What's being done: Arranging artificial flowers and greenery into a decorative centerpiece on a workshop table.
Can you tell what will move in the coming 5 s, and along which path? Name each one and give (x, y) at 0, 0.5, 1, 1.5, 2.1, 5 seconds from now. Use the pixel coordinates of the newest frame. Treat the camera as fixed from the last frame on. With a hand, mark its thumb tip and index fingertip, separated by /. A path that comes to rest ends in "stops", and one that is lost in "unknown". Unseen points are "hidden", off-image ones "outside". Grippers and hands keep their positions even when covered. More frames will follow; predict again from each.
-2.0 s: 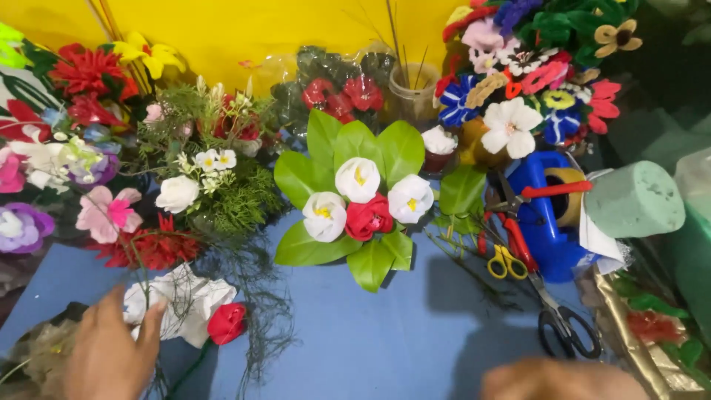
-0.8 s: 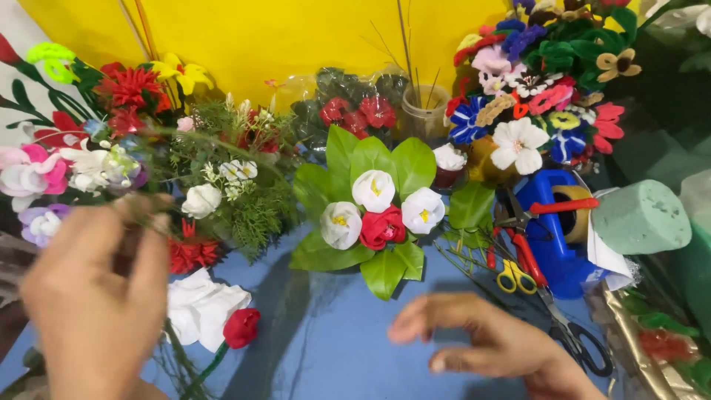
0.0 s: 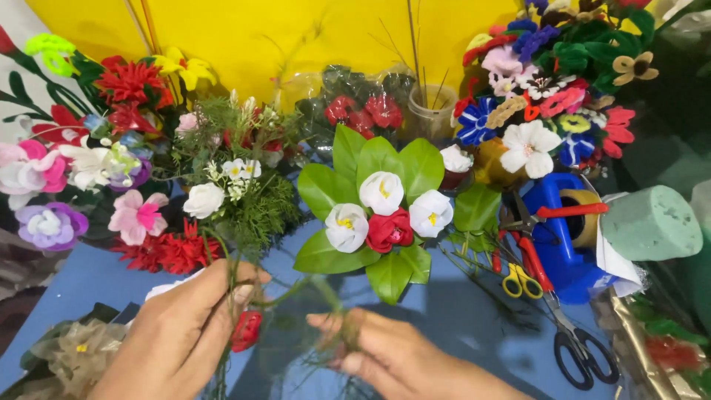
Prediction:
wispy green fern sprig: (300, 291) (255, 303) (296, 264) (341, 265) (375, 272) (208, 298)
red rose with green pipe-cleaner stem: (246, 330) (246, 330) (246, 330) (246, 330) hidden (299, 293)
left hand: (239, 295)/(264, 277) (147, 276)/(183, 262) (202, 239)/(216, 245) (287, 247)/(296, 250) (297, 245)/(314, 257) (40, 267)/(68, 278)
right hand: (339, 363)/(321, 344) (420, 299)/(424, 294) (393, 263)/(398, 236) (462, 251)/(457, 254) (474, 249)/(452, 246) (309, 306)/(301, 292)

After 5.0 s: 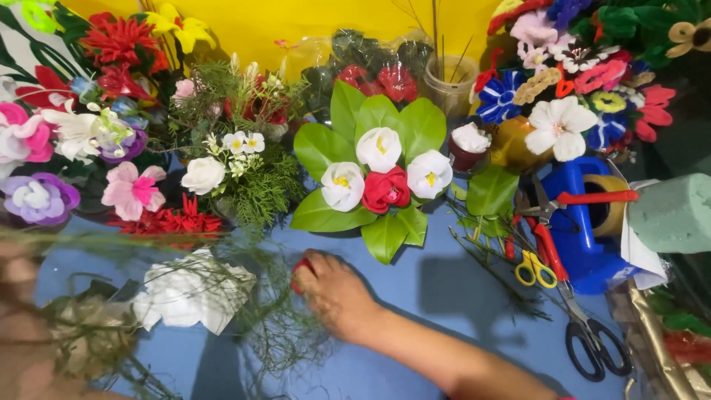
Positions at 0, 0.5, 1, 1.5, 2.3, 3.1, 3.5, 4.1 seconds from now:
wispy green fern sprig: (206, 283) (222, 287) (290, 288) stops
red rose with green pipe-cleaner stem: (302, 276) (388, 307) (473, 259) (497, 236) (482, 229) (444, 217) (455, 216) (568, 119)
left hand: (25, 243)/(58, 254) (129, 254)/(153, 223) (162, 261)/(117, 201) (257, 234)/(248, 226) (235, 281)/(236, 242) (413, 273)/(391, 276) (410, 270)/(397, 264) (372, 270)/(345, 279)
right hand: (312, 288)/(304, 273) (395, 329)/(385, 304) (476, 280)/(445, 254) (501, 256)/(471, 235) (486, 246)/(450, 235) (432, 270)/(424, 234) (415, 246)/(413, 238) (512, 128)/(527, 119)

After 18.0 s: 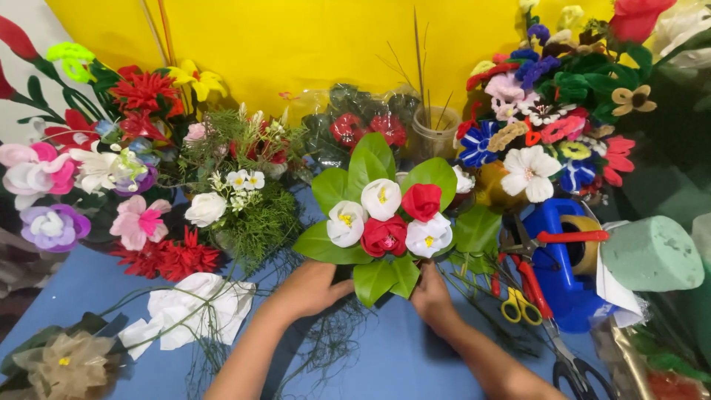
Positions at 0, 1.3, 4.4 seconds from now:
left hand: (359, 284)/(355, 249) (381, 270)/(382, 215) (58, 307)/(29, 259)
right hand: (405, 279)/(413, 254) (473, 243)/(481, 224) (470, 242)/(459, 213)

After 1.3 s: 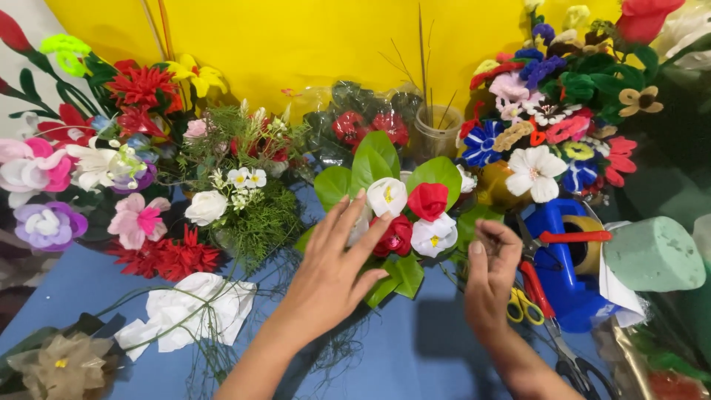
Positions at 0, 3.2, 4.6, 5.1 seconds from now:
left hand: (386, 272)/(388, 216) (56, 312)/(25, 262) (221, 138)/(225, 124) (223, 123)/(230, 109)
right hand: (477, 244)/(486, 225) (477, 244)/(466, 214) (469, 244)/(458, 216) (466, 243)/(455, 216)

